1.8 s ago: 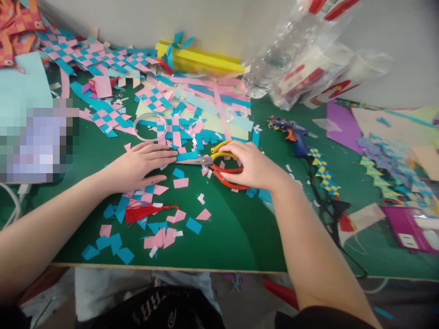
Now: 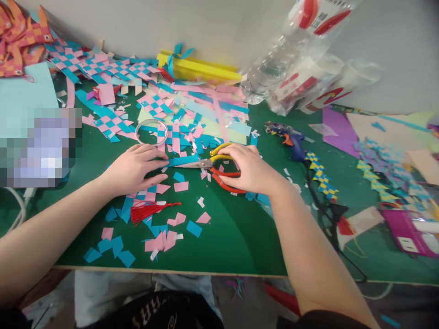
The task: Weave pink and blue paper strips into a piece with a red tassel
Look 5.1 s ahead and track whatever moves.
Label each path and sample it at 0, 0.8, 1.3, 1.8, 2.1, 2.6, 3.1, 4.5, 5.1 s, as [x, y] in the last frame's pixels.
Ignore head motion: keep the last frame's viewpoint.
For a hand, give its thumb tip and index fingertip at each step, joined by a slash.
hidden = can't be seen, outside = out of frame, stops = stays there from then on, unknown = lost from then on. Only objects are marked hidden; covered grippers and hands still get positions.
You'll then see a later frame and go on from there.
left hand: [166, 176]/[169, 167] [169, 181]/[174, 168] [168, 175]/[174, 162] [170, 179]/[177, 162] [164, 168]/[170, 158] [161, 166]/[164, 165] [162, 166]/[165, 166] [168, 184]/[182, 163] [169, 184]/[181, 163]

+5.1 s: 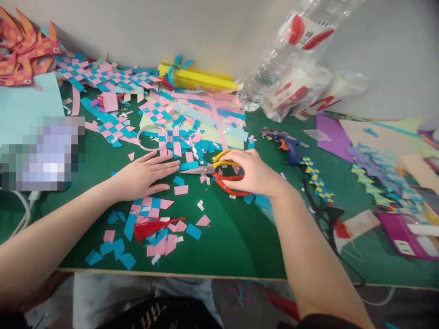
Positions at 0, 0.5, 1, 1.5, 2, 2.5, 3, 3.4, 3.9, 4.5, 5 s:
scissors with red and yellow handles: [216, 171] [215, 171] [214, 172] [225, 151] [221, 144] [220, 145] [220, 144] [219, 144] [228, 144] [225, 150] [221, 159]
long blue paper strip: [182, 167] [182, 167] [182, 167] [181, 167] [178, 169] [171, 169] [166, 169] [163, 169] [166, 168] [164, 172] [160, 165]
left hand: [169, 187]/[181, 167] [169, 186]/[181, 166] [169, 187]/[181, 167] [168, 187]/[179, 166] [168, 183]/[178, 169] [162, 174]/[166, 174] [151, 169]/[150, 179] [140, 163]/[142, 173] [152, 169]/[155, 165] [154, 177]/[155, 168] [149, 169]/[147, 170]
right hand: [223, 180]/[219, 167] [222, 179]/[219, 168] [220, 181]/[217, 169] [227, 161]/[230, 147] [222, 155]/[231, 142] [220, 154]/[228, 143] [221, 154]/[229, 142] [223, 154]/[230, 140] [226, 155]/[242, 140] [222, 163]/[235, 142] [223, 170]/[227, 151]

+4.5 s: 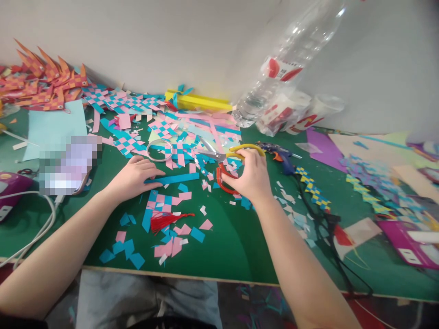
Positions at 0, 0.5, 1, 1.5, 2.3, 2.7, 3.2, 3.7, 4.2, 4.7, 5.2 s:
scissors with red and yellow handles: [225, 161] [221, 169] [222, 172] [221, 175] [211, 179] stops
left hand: [163, 183]/[163, 176] [159, 177]/[157, 178] [158, 175]/[156, 176] [158, 173]/[156, 175] [164, 178]/[162, 180] stops
right hand: [223, 172]/[233, 153] [224, 179]/[227, 162] [225, 182]/[227, 167] [224, 184]/[225, 168] [215, 186]/[213, 173] [213, 188]/[212, 174] [212, 190]/[210, 176] stops

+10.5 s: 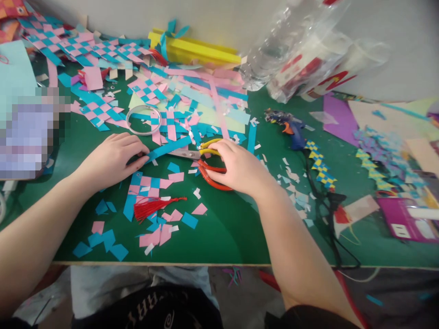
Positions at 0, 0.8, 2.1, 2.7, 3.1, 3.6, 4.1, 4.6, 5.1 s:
scissors with red and yellow handles: [202, 158] [203, 154] [207, 148] [238, 128] [233, 132] [229, 134] [223, 148] [221, 155] [220, 151]
long blue paper strip: [158, 152] [156, 152] [158, 147] [146, 134] [148, 133] [153, 146] stops
left hand: [149, 158]/[148, 157] [153, 163]/[148, 157] [150, 164]/[150, 152] [141, 148]/[140, 143] [142, 150]/[140, 142] [141, 154]/[146, 144] [141, 154]/[144, 153] stops
right hand: [205, 169]/[206, 155] [206, 164]/[207, 148] [209, 161]/[212, 141] [231, 139]/[252, 126] [229, 142]/[248, 128] [225, 145]/[241, 127] [223, 158]/[226, 140] [222, 164]/[223, 151] [221, 160]/[223, 143]

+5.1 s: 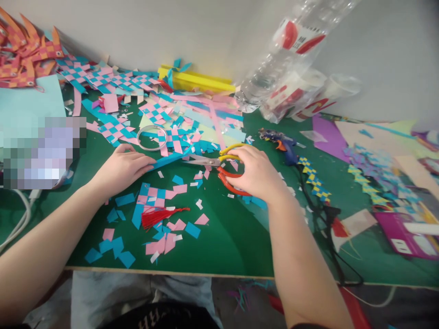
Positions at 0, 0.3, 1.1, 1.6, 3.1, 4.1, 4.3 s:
scissors with red and yellow handles: [221, 165] [218, 165] [214, 172] [214, 172] [213, 177] [208, 178] [213, 176]
long blue paper strip: [163, 162] [165, 164] [172, 170] [172, 168] [168, 173] [171, 171] [171, 170]
left hand: [152, 167]/[155, 166] [154, 170]/[156, 168] [158, 173]/[161, 168] [153, 169]/[165, 168] [154, 169]/[163, 164] [159, 176]/[167, 171] [157, 174]/[165, 168]
right hand: [222, 173]/[224, 159] [221, 174]/[222, 159] [217, 179]/[217, 166] [216, 180]/[215, 167] [216, 184]/[212, 175] [210, 187]/[207, 175] [215, 183]/[213, 174]

